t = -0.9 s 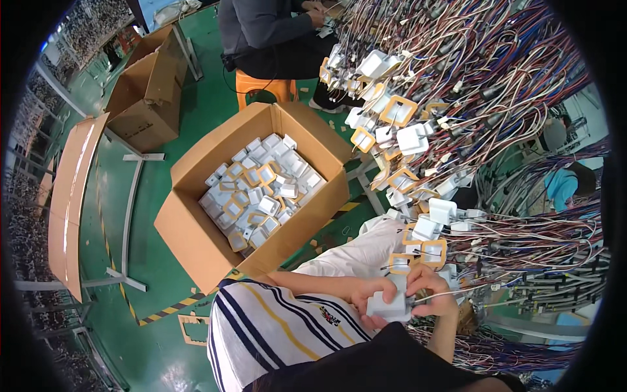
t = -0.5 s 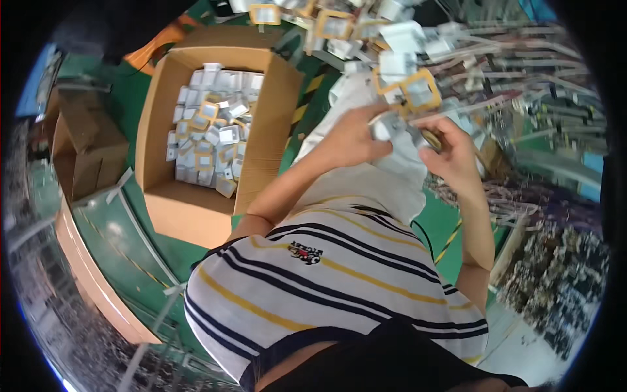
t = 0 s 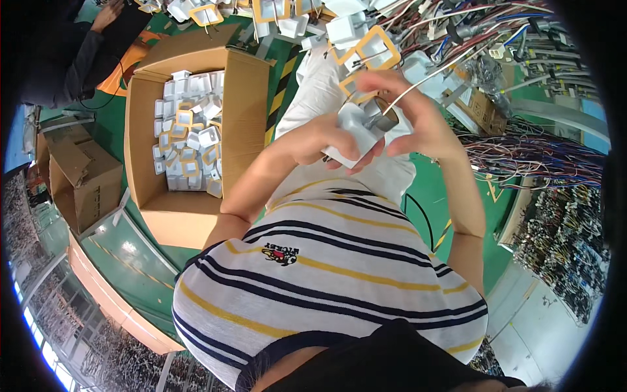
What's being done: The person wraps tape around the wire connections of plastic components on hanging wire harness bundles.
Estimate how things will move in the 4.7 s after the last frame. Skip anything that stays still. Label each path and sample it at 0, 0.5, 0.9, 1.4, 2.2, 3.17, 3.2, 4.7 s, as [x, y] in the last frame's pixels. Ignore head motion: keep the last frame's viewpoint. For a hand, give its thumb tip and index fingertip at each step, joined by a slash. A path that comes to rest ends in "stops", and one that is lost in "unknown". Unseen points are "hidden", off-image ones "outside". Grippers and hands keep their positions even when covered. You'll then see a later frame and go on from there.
roll of gray tape: [383, 117] [350, 92] [378, 120] [357, 95] [379, 121] [361, 87] [363, 87] hidden
white plastic housing with wire: [353, 137] [348, 121] [355, 146] [350, 122] [369, 175] [351, 123] [350, 126] [372, 176]
left hand: [357, 152]/[372, 148] [357, 137]/[355, 104] [377, 140]/[382, 138] [364, 135]/[358, 119] [380, 150]/[386, 211] [367, 125]/[373, 123] [369, 129]/[375, 126] [377, 199]/[386, 176]
right hand: [385, 143]/[375, 90] [395, 154]/[380, 114] [381, 143]/[370, 109] [395, 131]/[390, 99] [388, 149]/[364, 128] [389, 134]/[385, 89] [387, 137]/[383, 85] [406, 181]/[411, 183]

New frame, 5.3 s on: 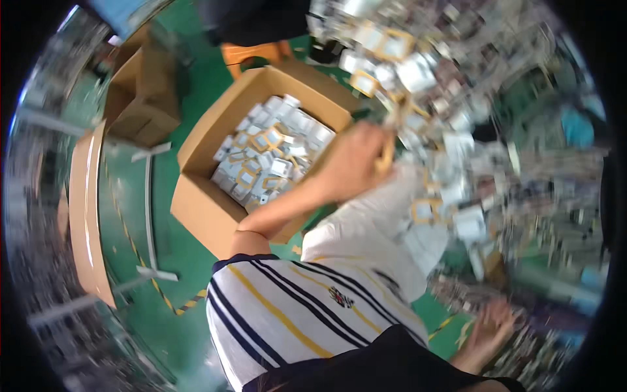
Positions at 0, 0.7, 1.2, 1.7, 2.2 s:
roll of gray tape: hidden [500, 239] [422, 220] [451, 199] [455, 237]
white plastic housing with wire: [470, 224] [486, 238] [389, 199] hidden hidden
wire harness bundle with white housings: [519, 181] [504, 181] [493, 162] [482, 155] [493, 156]
left hand: [390, 173]/[390, 137] [480, 200]/[487, 192] [489, 160]/[502, 155] [454, 135]/[462, 135] [435, 239]/[460, 201]
right hand: [511, 321]/[501, 313] [492, 226]/[491, 228] [414, 221]/[424, 214] [444, 193]/[449, 183] [444, 231]/[443, 223]

